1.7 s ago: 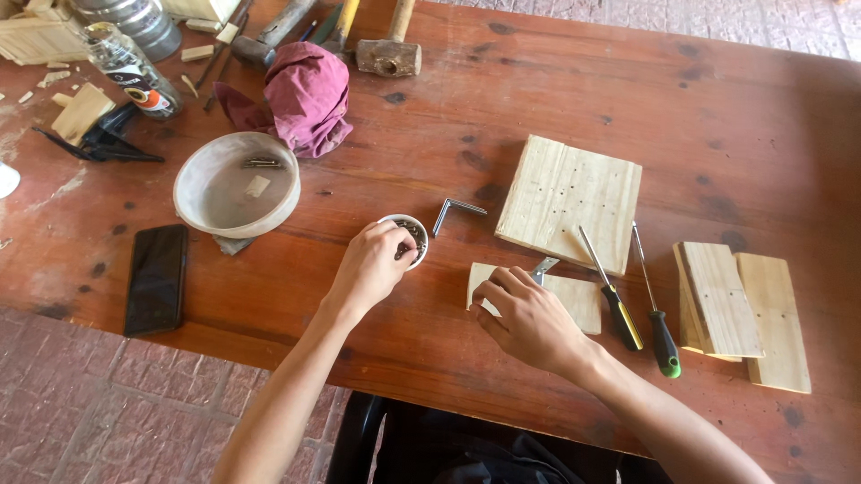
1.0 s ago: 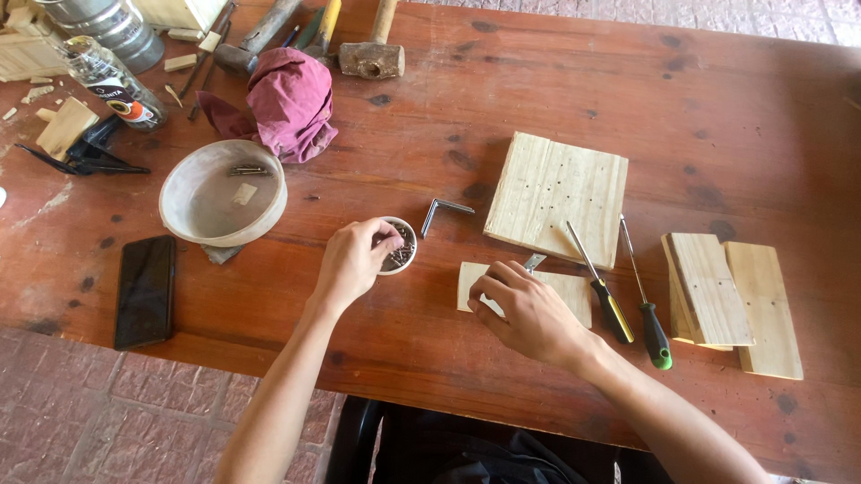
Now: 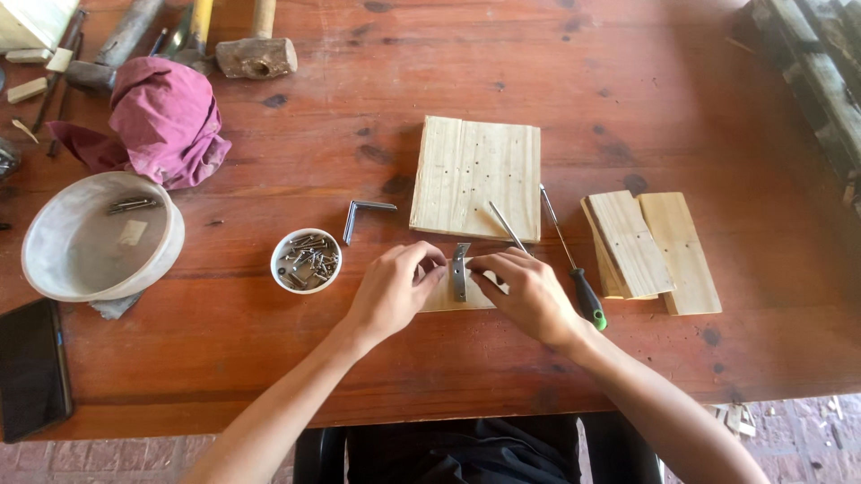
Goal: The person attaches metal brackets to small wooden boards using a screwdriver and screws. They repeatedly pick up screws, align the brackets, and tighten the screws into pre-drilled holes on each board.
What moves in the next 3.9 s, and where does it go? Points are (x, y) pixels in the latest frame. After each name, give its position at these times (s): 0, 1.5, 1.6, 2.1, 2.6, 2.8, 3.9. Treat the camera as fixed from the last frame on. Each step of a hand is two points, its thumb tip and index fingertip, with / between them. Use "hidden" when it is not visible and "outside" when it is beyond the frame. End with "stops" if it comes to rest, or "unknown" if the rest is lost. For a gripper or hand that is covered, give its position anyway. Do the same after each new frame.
yellow and black screwdriver: (518, 242) (538, 258) (538, 235) (495, 232) (479, 230) (475, 227) (495, 220)
left hand: (445, 273)/(443, 262) (453, 278)/(450, 266) (453, 278)/(450, 267) (453, 276)/(450, 270) (453, 275)/(451, 270) (452, 276)/(451, 270) (498, 212)/(510, 195)
right hand: (474, 274)/(466, 263) (555, 287)/(569, 269) (561, 265)/(574, 237) (515, 225)/(512, 199) (492, 228)/(494, 193) (471, 246)/(466, 215) (464, 256)/(482, 244)

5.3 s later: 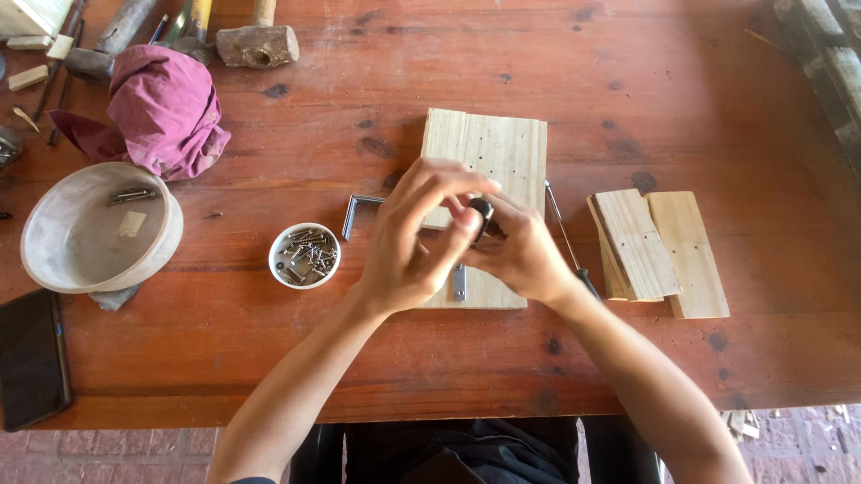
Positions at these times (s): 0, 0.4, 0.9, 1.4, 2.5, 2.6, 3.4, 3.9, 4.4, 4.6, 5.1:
left hand: (474, 214)/(495, 186) (472, 202)/(502, 188) (489, 213)/(501, 200) (502, 229)/(503, 205) (486, 213)/(490, 202) (482, 206)/(503, 202) (502, 212)/(506, 207) (498, 218)/(497, 193) (479, 200)/(500, 200) (497, 200)/(520, 223) (506, 197)/(501, 181)
right hand: (443, 251)/(458, 233) (467, 251)/(478, 243) (444, 254)/(472, 239) (452, 237)/(468, 208) (454, 245)/(479, 243) (458, 251)/(477, 243) (449, 238)/(472, 227) (440, 232)/(461, 226) (459, 253)/(472, 247) (450, 248)/(469, 232) (470, 214)/(483, 220)

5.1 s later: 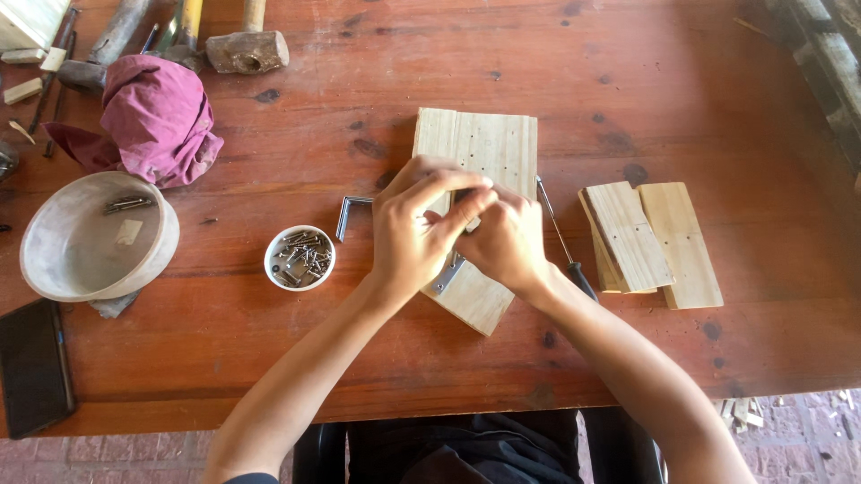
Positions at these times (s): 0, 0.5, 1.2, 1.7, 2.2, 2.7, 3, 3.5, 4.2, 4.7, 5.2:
yellow and black screwdriver: (471, 222) (468, 225) (473, 222) (480, 247) (500, 265) (501, 258) (505, 262) (512, 278) (514, 259) (513, 269) (507, 274)
small pale wooden board: (457, 284) (455, 284) (455, 285) (457, 284) (451, 234) (434, 229) (433, 231) (440, 229) (441, 223) stops
metal L-bracket: (451, 272) (450, 271) (451, 272) (454, 268) (439, 232) (430, 231) (435, 234) (444, 238) stops
left hand: (492, 194)/(486, 178) (473, 192)/(502, 201) (479, 196)/(496, 194) (428, 314)/(447, 245) (448, 270)/(421, 208) (433, 251)/(409, 221) (433, 249)/(418, 234) stops
right hand: (461, 212)/(474, 218) (448, 250)/(455, 244) (434, 241)/(478, 212) (484, 263)/(484, 241) (519, 297)/(504, 253) (536, 272)/(520, 252) (547, 271)/(517, 255) (529, 278)/(518, 307) (520, 271)/(523, 266) (546, 275)/(524, 255) (504, 267)/(506, 306)

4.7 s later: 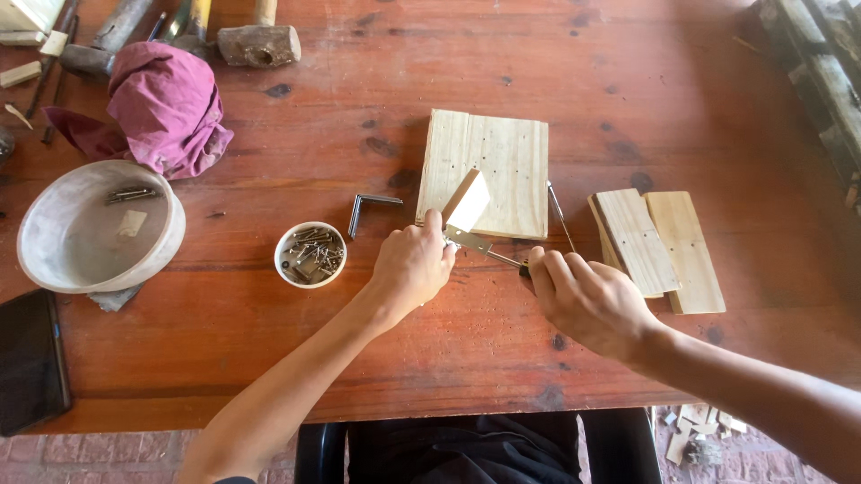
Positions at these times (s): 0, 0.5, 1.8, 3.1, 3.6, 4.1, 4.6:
yellow and black screwdriver: (525, 270) (521, 275) (524, 258) (523, 259) (538, 254) (532, 269) (499, 296)
small pale wooden board: (455, 225) (452, 222) (453, 225) (455, 228) (448, 237) (441, 254) (453, 259)
metal L-bracket: (460, 238) (458, 237) (458, 237) (459, 240) (450, 237) (439, 253) (450, 253)
left hand: (449, 250)/(435, 233) (449, 248)/(433, 232) (449, 249)/(434, 233) (450, 251)/(437, 236) (453, 251)/(431, 237) (441, 254)/(434, 251) (471, 251)/(436, 218)
right hand: (558, 276)/(536, 257) (519, 267)/(519, 306) (526, 278)/(522, 271) (528, 273)/(536, 262) (540, 271)/(546, 258) (526, 295)/(528, 268) (488, 307)/(499, 278)

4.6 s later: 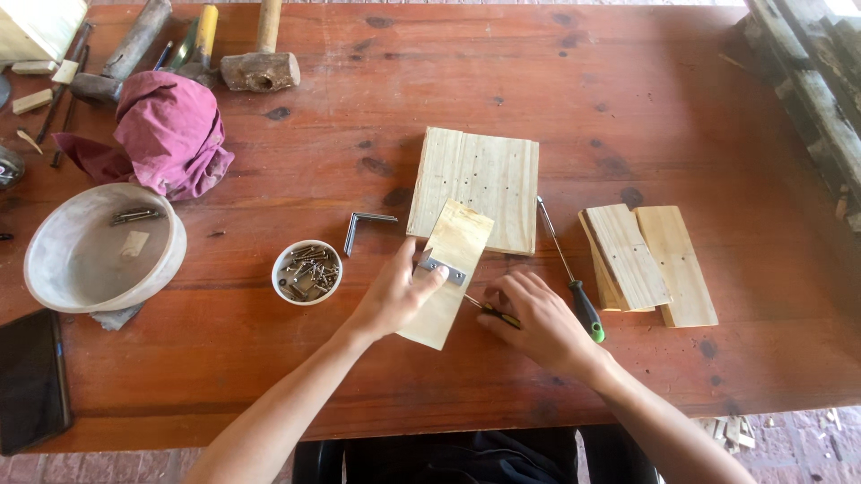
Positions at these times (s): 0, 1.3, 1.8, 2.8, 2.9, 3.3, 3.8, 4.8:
small pale wooden board: (445, 276) (597, 307) (593, 300) (610, 300) stops
metal L-bracket: (443, 270) (608, 313) (592, 298) (603, 292) stops
small striped wooden board: (628, 257) (628, 257) (628, 257) (628, 257) (644, 247) (565, 278) (442, 339) (445, 329)
left hand: (461, 269)/(429, 236) (595, 382)/(625, 314) (554, 340)/(566, 305) (604, 267)/(625, 258) (602, 266)/(624, 257) (506, 316)/(486, 224) (420, 376)/(421, 297) (403, 301)/(384, 282)
right hand: (481, 323)/(492, 294) (596, 365)/(638, 311) (584, 352)/(631, 303) (636, 297)/(700, 259) (643, 295)/(695, 266) (594, 352)/(642, 333) (482, 390)/(490, 334) (491, 315)/(490, 282)

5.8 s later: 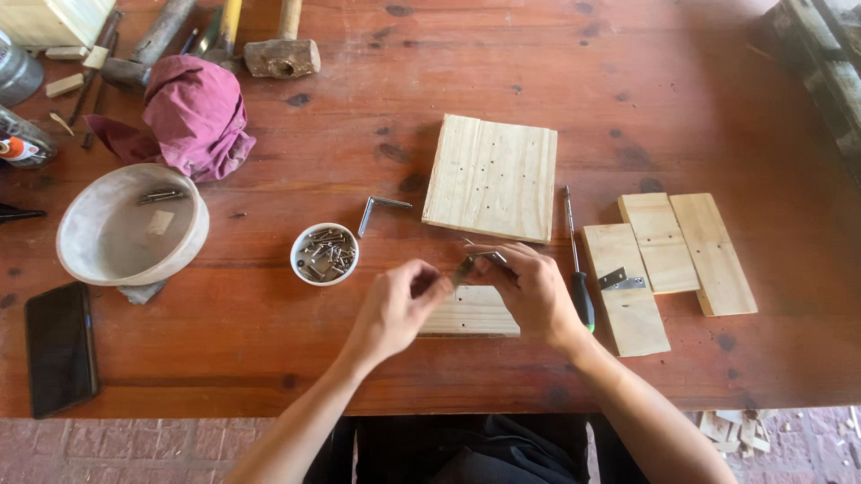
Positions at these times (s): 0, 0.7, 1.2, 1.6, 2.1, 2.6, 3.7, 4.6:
yellow and black screwdriver: (510, 296) (510, 296) (510, 296) (510, 296) (510, 296) (510, 296) (547, 265) (495, 289)
metal L-bracket: (474, 258) (464, 299) (465, 299) (462, 290) stops
small metal screw: hidden hidden hidden hidden hidden (332, 258) (467, 317) (467, 321)
left hand: (451, 285)/(445, 291) (460, 334)/(448, 285) (457, 333)/(446, 285) (411, 310)/(402, 285) (327, 270)/(329, 265) (334, 261)/(326, 255) (466, 325)/(476, 312) (469, 331)/(483, 296)
right hand: (478, 261)/(472, 257) (459, 280)/(463, 279) (462, 284)/(458, 271) (473, 311)/(479, 308) (406, 341)/(415, 338) (441, 331)/(440, 328) (555, 279)/(572, 257) (484, 305)/(489, 254)

